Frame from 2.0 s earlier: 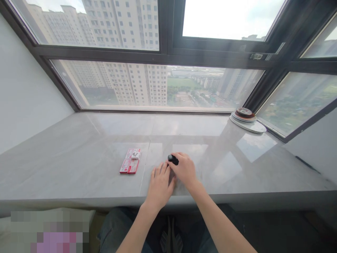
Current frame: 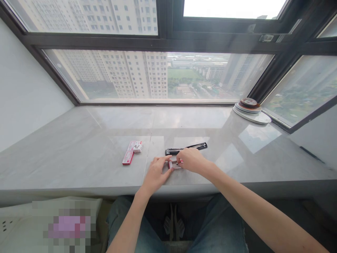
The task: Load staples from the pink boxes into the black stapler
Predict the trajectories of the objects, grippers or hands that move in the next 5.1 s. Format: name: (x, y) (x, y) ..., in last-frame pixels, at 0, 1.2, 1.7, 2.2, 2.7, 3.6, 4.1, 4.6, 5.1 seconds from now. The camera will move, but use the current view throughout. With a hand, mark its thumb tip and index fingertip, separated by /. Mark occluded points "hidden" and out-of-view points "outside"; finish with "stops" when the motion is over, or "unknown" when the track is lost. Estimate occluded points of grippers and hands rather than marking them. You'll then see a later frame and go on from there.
black stapler: (185, 149) (185, 149) (185, 151) (185, 151) (187, 153) (197, 156) (186, 158) stops
pink staple box: (175, 164) (183, 166) (185, 166) (185, 166) (185, 166) (182, 165) (179, 164) (181, 167) (181, 167)
pink staple box: (128, 157) (128, 157) (128, 157) (128, 157) (128, 157) (128, 157) (128, 157) (131, 160) (178, 163)
left hand: (172, 169)/(173, 157) (175, 163)/(177, 159) (173, 159)/(172, 155) (173, 159)/(171, 155) (173, 159)/(172, 155) (174, 170)/(187, 160) (180, 174)/(181, 155) (133, 162)/(131, 155) (182, 173)/(178, 157)
right hand: (181, 164)/(180, 165) (183, 169)/(181, 163) (178, 153)/(175, 152) (180, 153)/(179, 152) (197, 148)/(194, 147) (198, 156)/(203, 158) (189, 160)/(188, 163) stops

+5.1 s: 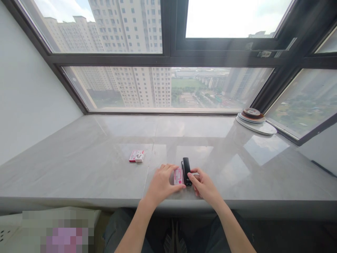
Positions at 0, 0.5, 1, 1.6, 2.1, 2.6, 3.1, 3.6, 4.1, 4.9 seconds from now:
black stapler: (186, 171) (187, 171) (187, 171) (188, 170) (187, 170) (194, 167) (233, 160) stops
pink staple box: (181, 182) (181, 182) (181, 182) (181, 182) (181, 182) (189, 180) (229, 171) stops
pink staple box: (179, 176) (182, 178) (182, 178) (182, 178) (182, 178) (189, 178) (230, 169) stops
pink staple box: (133, 156) (133, 155) (153, 180) (181, 173) (181, 173) (188, 171) (230, 165) stops
small white printed box: (140, 156) (140, 156) (140, 156) (140, 156) (172, 159) (186, 160) (223, 154) stops
left hand: (183, 187)/(179, 169) (135, 158)/(137, 149) (153, 186)/(151, 173) (160, 162)/(160, 154) (171, 155)/(171, 157) (185, 157)/(183, 158) (222, 152)/(216, 153) (203, 154)/(198, 151) (164, 173)/(162, 163) (168, 174)/(166, 161)
right hand: (190, 173)/(190, 175) (191, 173)/(190, 175) (191, 173)/(190, 175) (188, 177)/(190, 169) (182, 184)/(184, 171) (192, 181)/(191, 173) (232, 173)/(227, 168) (240, 164)/(238, 154) (193, 176)/(193, 163) (193, 177)/(192, 164)

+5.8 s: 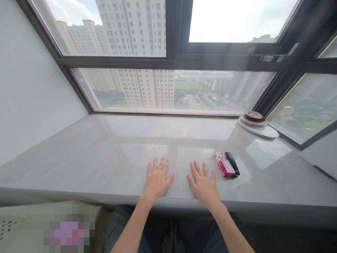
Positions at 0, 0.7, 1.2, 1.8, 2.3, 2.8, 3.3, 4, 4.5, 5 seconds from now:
black stapler: (232, 164) (232, 164) (232, 164) (232, 164) (232, 163) (181, 164) (190, 172) (189, 172) (191, 174) (178, 168)
pink staple box: (226, 171) (226, 171) (226, 171) (226, 171) (226, 171) (172, 175) (167, 170) (167, 170) (169, 169) (174, 181)
pink staple box: (226, 169) (226, 169) (226, 169) (226, 169) (226, 169) (172, 172) (160, 160) (157, 159) stops
pink staple box: (228, 167) (228, 167) (228, 167) (228, 167) (228, 167) (173, 166) (159, 158) (142, 166) (143, 170) (143, 170)
small white printed box: (220, 157) (220, 157) (220, 157) (220, 157) (220, 157) (176, 156) (172, 151) stops

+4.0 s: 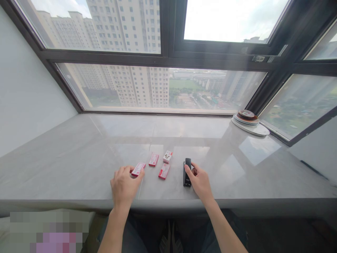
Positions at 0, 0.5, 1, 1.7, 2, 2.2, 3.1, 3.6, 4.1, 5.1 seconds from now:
black stapler: (187, 172) (189, 175) (176, 169) (188, 167) (188, 167) (188, 167) (188, 166) (190, 165) (188, 167) (177, 167)
pink staple box: (164, 171) (167, 170) (172, 182) (174, 181) (177, 181) (180, 180) (173, 180) (173, 180) (179, 181) (181, 180)
left hand: (143, 170)/(138, 169) (172, 168)/(165, 157) (177, 186)/(179, 175) (171, 186)/(171, 179) (175, 187)/(173, 179) (172, 187)/(171, 177) (174, 185)/(173, 175) (173, 185)/(170, 177) (168, 180)/(165, 186) (173, 178)/(173, 175)
right hand: (189, 167)/(190, 164) (189, 168)/(192, 166) (174, 170)/(173, 163) (206, 167)/(204, 172) (184, 178)/(186, 184) (191, 176)/(194, 180) (175, 169)/(175, 169) (169, 171)/(169, 172) (190, 177)/(192, 184) (172, 169)/(177, 164)

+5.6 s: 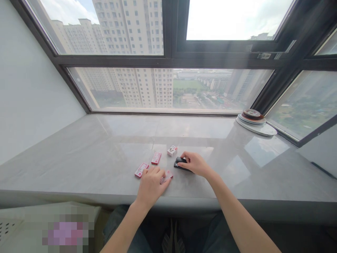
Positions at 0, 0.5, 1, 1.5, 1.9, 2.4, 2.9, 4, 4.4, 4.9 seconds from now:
black stapler: (182, 164) (184, 165) (190, 168) (182, 167) (157, 165) (143, 161) stops
pink staple box: (166, 176) (151, 172) hidden hidden hidden hidden (136, 166) stops
pink staple box: (156, 158) (156, 158) (161, 156) (165, 155) (156, 154) (145, 154) (134, 154) stops
pink staple box: (142, 170) (147, 170) hidden hidden hidden hidden (129, 166) stops
small white printed box: (172, 150) (172, 150) (172, 150) (172, 156) (152, 157) (138, 154) stops
left hand: (169, 178)/(165, 179) (154, 172)/(153, 161) (170, 164)/(167, 150) (174, 165)/(174, 157) (151, 167)/(153, 158) (137, 160)/(139, 154) (128, 159)/(130, 152) (178, 175)/(176, 161) (178, 176)/(176, 161) (176, 174)/(176, 160)
right hand: (180, 164)/(183, 160) (181, 164)/(185, 162) (188, 161)/(190, 163) (183, 166)/(182, 161) (158, 165)/(155, 163) (143, 161)/(142, 161) (180, 160)/(179, 154) (185, 176)/(189, 161) stops

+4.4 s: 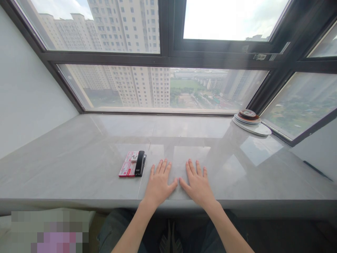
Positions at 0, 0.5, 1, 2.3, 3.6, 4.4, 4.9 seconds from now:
black stapler: (140, 163) (140, 163) (140, 163) (141, 163) (189, 161) stops
pink staple box: (131, 169) (131, 169) (131, 169) (131, 169) (131, 169) (175, 181) (179, 176)
left hand: (176, 179)/(173, 163) (174, 176)/(173, 162) (174, 176)/(173, 162) (163, 208)/(167, 193) (165, 176)/(164, 163) (174, 186)/(177, 178) (172, 181)/(173, 166)

